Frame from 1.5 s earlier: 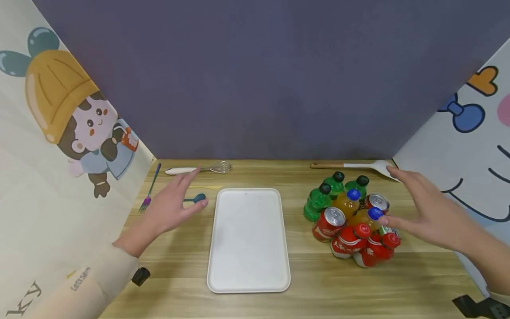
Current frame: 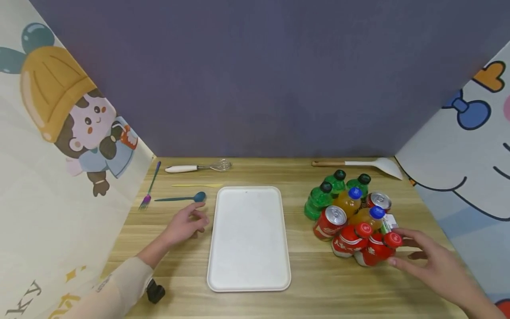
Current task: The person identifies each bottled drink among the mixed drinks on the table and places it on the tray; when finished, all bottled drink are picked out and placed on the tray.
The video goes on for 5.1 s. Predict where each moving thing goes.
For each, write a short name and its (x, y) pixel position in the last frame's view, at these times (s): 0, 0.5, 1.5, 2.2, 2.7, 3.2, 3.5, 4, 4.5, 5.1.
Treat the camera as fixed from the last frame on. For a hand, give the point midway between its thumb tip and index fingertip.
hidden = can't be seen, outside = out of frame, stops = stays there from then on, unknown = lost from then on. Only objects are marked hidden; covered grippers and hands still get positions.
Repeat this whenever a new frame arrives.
red drink bottle with red cap: (379, 249) (379, 249) (377, 251) (378, 257) (386, 255) (396, 251) (403, 245) (386, 217) (327, 187) (269, 180)
left hand: (206, 212) (213, 220) (216, 223) stops
right hand: (394, 246) (390, 249) (385, 252) (386, 250) (395, 250) (408, 244) (420, 235) (402, 208) (338, 179) (270, 170)

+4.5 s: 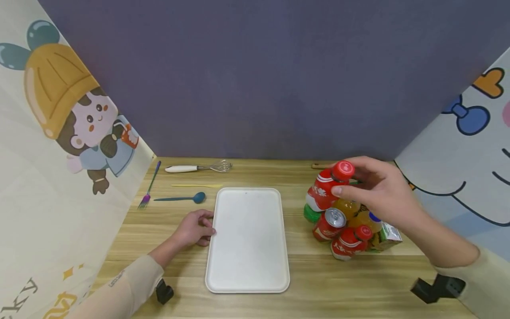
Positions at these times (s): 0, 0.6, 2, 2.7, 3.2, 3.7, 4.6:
red drink bottle with red cap: (328, 188) (269, 180) (229, 187) (225, 188) stops
right hand: (339, 180) (271, 170) (228, 177) (223, 179) (224, 180) (236, 178) (319, 173)

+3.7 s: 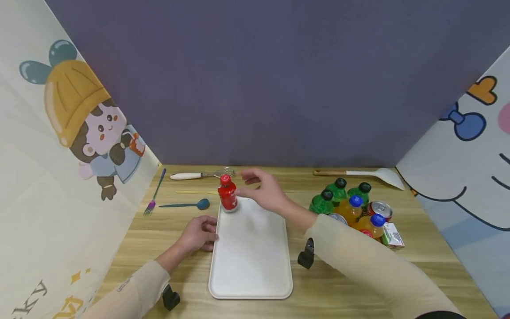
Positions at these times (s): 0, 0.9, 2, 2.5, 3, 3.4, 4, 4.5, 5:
red drink bottle with red cap: (363, 235) (363, 235) (363, 235) (363, 235) (350, 244) (352, 247) stops
right hand: (239, 183) (319, 177) (373, 229) (375, 239) (370, 243) (368, 247) (362, 253) stops

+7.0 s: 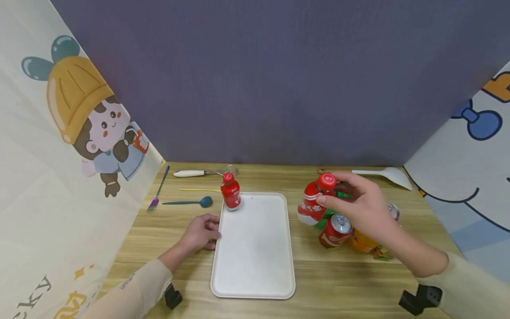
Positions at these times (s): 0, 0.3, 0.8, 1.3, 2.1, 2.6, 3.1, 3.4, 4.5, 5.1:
red drink bottle with red cap: (316, 200) (291, 190) (266, 187) (255, 189) (249, 192) stops
right hand: (324, 190) (296, 180) (266, 177) (254, 179) (247, 183) (248, 183) (248, 183) (249, 184) (311, 178) (372, 198)

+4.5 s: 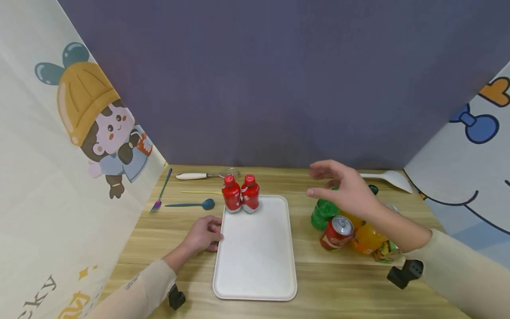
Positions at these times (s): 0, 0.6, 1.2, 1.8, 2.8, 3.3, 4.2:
orange juice bottle with blue cap: (368, 238) (368, 238) (368, 238) (368, 238) (365, 234) (361, 234) (358, 240)
right hand: (312, 179) (372, 199) (392, 216) (393, 227) (389, 231) (384, 235) (375, 245)

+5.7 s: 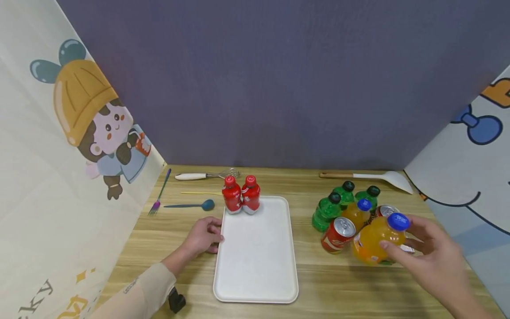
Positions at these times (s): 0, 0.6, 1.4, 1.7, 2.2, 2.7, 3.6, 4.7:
orange juice bottle with blue cap: (379, 239) (347, 207) (289, 192) (280, 194) (273, 196) stops
right hand: (394, 233) (359, 199) (295, 183) (284, 184) (277, 186) (274, 187) (276, 189) (332, 188)

